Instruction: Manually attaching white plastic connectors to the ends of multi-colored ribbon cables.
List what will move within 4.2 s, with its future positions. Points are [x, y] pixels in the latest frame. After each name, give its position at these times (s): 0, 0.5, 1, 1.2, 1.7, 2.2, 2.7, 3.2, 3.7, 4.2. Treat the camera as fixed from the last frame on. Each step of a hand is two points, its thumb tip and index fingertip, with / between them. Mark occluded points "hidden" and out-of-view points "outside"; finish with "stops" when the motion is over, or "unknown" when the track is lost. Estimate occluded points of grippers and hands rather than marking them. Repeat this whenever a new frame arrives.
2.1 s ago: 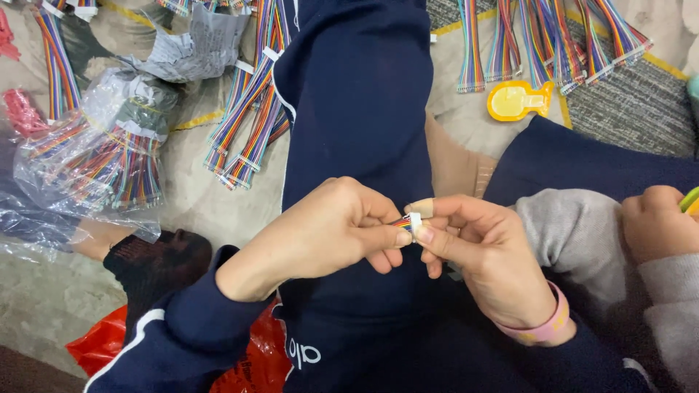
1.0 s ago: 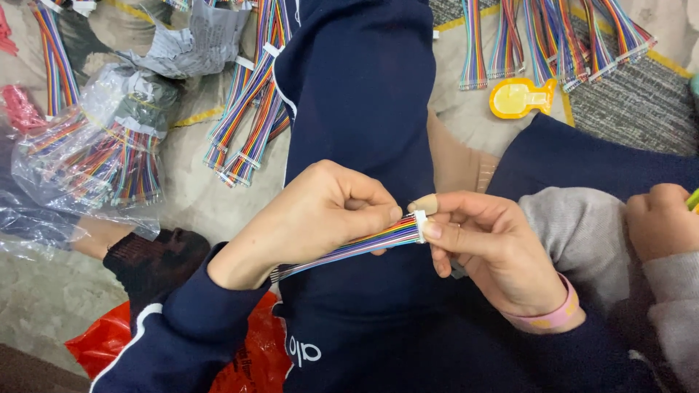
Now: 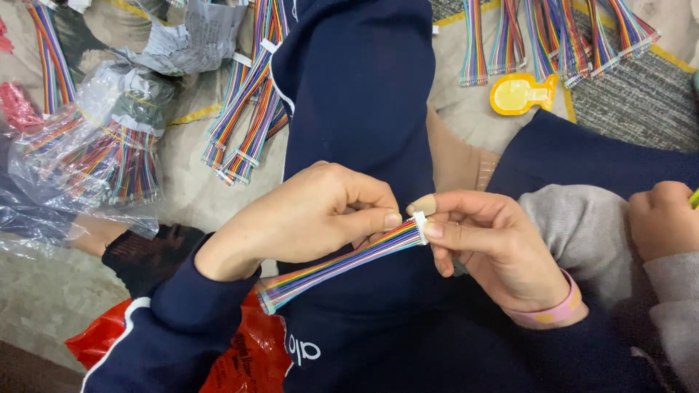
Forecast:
rainbow ribbon cable with white connector: [343, 263] [335, 273] [340, 266] [344, 260] [346, 256] [332, 267] [405, 216] [406, 215] [403, 220] [393, 214]
left hand: [391, 221]/[388, 239] [393, 221]/[385, 244] [396, 222]/[398, 237] [391, 224]/[388, 240] [396, 224]/[392, 250] [398, 231]/[388, 256] [401, 222]/[382, 246] [409, 215]/[386, 238] [401, 218]/[392, 235] [397, 226]/[384, 246]
right hand: [436, 228]/[414, 214] [434, 230]/[414, 214] [433, 228]/[416, 210] [438, 224]/[420, 203] [429, 230]/[420, 204] [420, 236]/[410, 218] [440, 220]/[432, 197] [432, 224]/[424, 201] [434, 222]/[417, 203] [439, 219]/[427, 194]

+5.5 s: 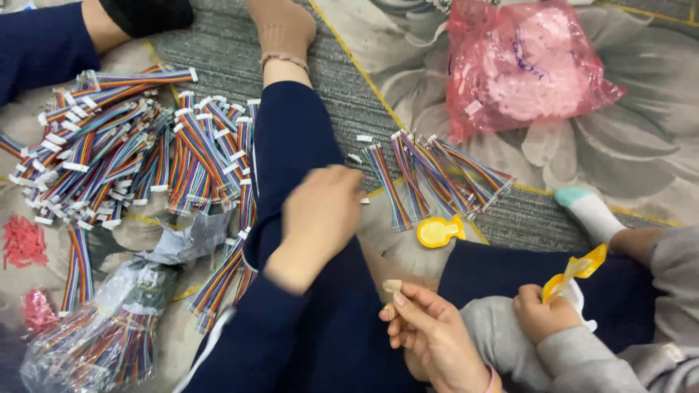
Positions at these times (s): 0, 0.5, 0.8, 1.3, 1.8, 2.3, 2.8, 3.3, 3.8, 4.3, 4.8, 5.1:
rainbow ribbon cable: [388, 188] [388, 188] [388, 188] [388, 188] [388, 188] [392, 193] [394, 239] [348, 241] [348, 244] [339, 261] [320, 306] [347, 362]
handful of white plastic connectors: [359, 150] [359, 150] [359, 150] [375, 199] [392, 251] [410, 306] [441, 330] [414, 326] [424, 333] [414, 343] [382, 387] [399, 361]
left hand: [358, 197]/[356, 184] [353, 186]/[325, 162] [359, 166]/[356, 138] [379, 149]/[364, 153] [420, 174]/[405, 182] [417, 218]/[428, 214] [398, 285]/[420, 257] [337, 333]/[353, 301] [349, 321]/[374, 308] [315, 297]/[340, 295] [250, 271]/[279, 256] [336, 346]/[351, 348]
right hand: [401, 301]/[389, 291] [404, 289]/[391, 279] [401, 290]/[387, 283] [400, 278]/[390, 271] [433, 261]/[407, 268] [406, 280]/[389, 271] [449, 281]/[414, 293] [367, 332]/[353, 326] [375, 340]/[371, 341] [364, 353]/[359, 354] outside [377, 314]/[359, 315]

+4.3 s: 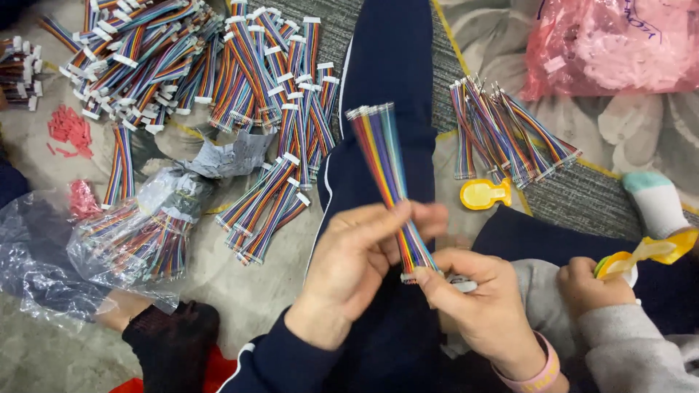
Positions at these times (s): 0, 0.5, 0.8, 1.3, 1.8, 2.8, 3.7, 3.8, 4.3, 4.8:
rainbow ribbon cable: [393, 196] [360, 238] [380, 294] [384, 305] [379, 303] [378, 300] [405, 262] [405, 260] [385, 258] [378, 282]
white plastic connector: hidden hidden hidden hidden hidden hidden hidden hidden [428, 243] [413, 269]
handful of white plastic connectors: [463, 285] [428, 317] [449, 297] [485, 263] [480, 264] [473, 269] [474, 267] [453, 287] [449, 278] [448, 303]
left hand: [399, 210]/[423, 215] [336, 171]/[363, 165] [415, 260]/[426, 266] [421, 274]/[435, 280] [420, 277]/[429, 280] [416, 274]/[426, 275] [414, 270]/[422, 270] [409, 267]/[419, 266] [389, 263]/[399, 261] [397, 279]/[406, 281]
right hand: [422, 280]/[415, 281] [385, 320]/[375, 321] [449, 244]/[424, 244] [436, 259]/[417, 251] [433, 259]/[423, 264] [426, 256]/[407, 243] [433, 245]/[418, 248] [436, 240]/[412, 246] [449, 249]/[417, 223] [420, 273]/[399, 263]

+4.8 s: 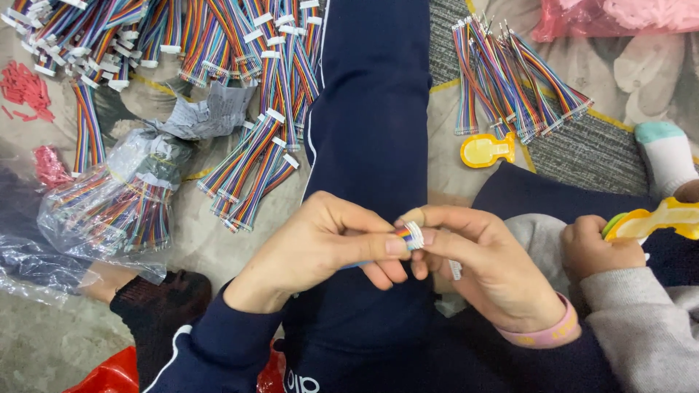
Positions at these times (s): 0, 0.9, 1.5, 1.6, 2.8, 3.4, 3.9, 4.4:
rainbow ribbon cable: [377, 250] [360, 259] [354, 261] [357, 260] [347, 267] [346, 270] [391, 248] [381, 257]
white plastic connector: [416, 234] [421, 237] [417, 237] [417, 235] [413, 248] [413, 248] [416, 241] [416, 249]
handful of white plastic connectors: [454, 267] [466, 256] [464, 255] [465, 254] [455, 244] [456, 246] stops
left hand: [398, 246]/[408, 248] [394, 252]/[399, 261] [393, 250]/[395, 265] [393, 252]/[392, 267] [392, 259]/[396, 271] [394, 258]/[394, 275] [398, 255]/[404, 268] [396, 258]/[403, 267]
right hand: [424, 238]/[401, 228] [434, 242]/[410, 221] [431, 242]/[411, 220] [427, 240]/[409, 221] [428, 252]/[413, 233] [424, 255]/[412, 230] [430, 245]/[415, 226] [429, 258]/[417, 235]

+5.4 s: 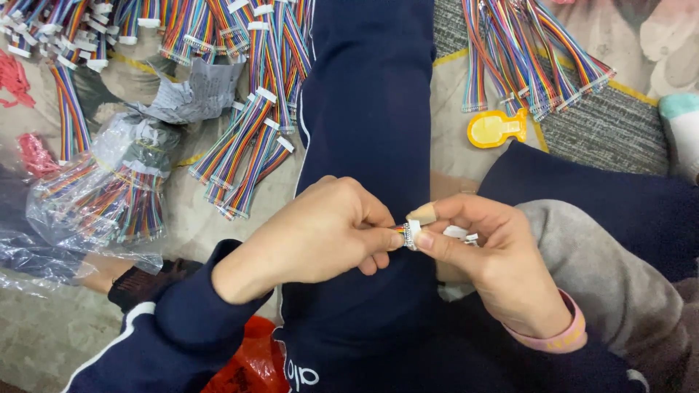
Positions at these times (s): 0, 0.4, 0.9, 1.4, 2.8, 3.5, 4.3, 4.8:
rainbow ribbon cable: [391, 237] [389, 237] [389, 236] [381, 239] [353, 230] [361, 230] [349, 237] [347, 240]
white plastic connector: [414, 234] [410, 236] [408, 230] [401, 233] [390, 227] [386, 221] [383, 222] [400, 217]
handful of white plastic connectors: [461, 235] [455, 237] [451, 231] [441, 233] [425, 228] [423, 222] [414, 219] [425, 218]
left hand: [390, 241]/[388, 258] [387, 244]/[382, 263] [388, 242]/[377, 269] [380, 241]/[369, 266] [360, 239]/[343, 248] [364, 222]/[366, 250] [345, 235]/[343, 249] [197, 133]/[206, 115]
right hand: [423, 244]/[413, 220] [419, 246]/[411, 224] [417, 236]/[409, 219] [407, 243]/[405, 231] [399, 233]/[389, 216] [398, 226]/[384, 214] [394, 224]/[378, 211] [406, 231]/[401, 210]

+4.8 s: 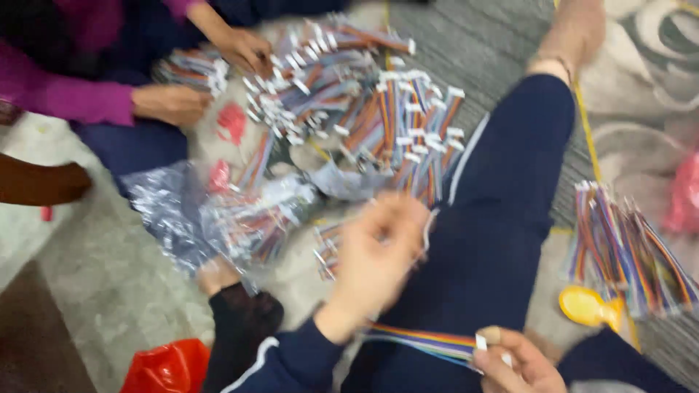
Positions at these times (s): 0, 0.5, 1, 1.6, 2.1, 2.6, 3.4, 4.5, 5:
rainbow ribbon cable: [421, 342] [438, 343] [437, 343] [452, 321] [461, 322] [429, 318] [426, 309] stops
white plastic connector: [481, 346] [487, 343] [481, 345] [492, 331] [496, 333] [491, 331] [493, 326] stops
handful of white plastic connectors: [507, 359] [513, 357] [506, 360] [524, 344] [527, 347] [522, 348] stops
left hand: [414, 223]/[422, 215] [463, 278]/[464, 284] [460, 291]/[460, 298] [462, 331]/[459, 337] [478, 330]/[465, 334] [480, 329]/[469, 337] [473, 354]/[473, 346] [467, 341]/[468, 329] [475, 341]/[479, 330]
right hand: [483, 362]/[484, 340] [493, 362]/[488, 337] [486, 360]/[484, 338] [501, 340]/[491, 319] [505, 342]/[493, 321] [499, 342]/[491, 319] [501, 336]/[495, 313] stops

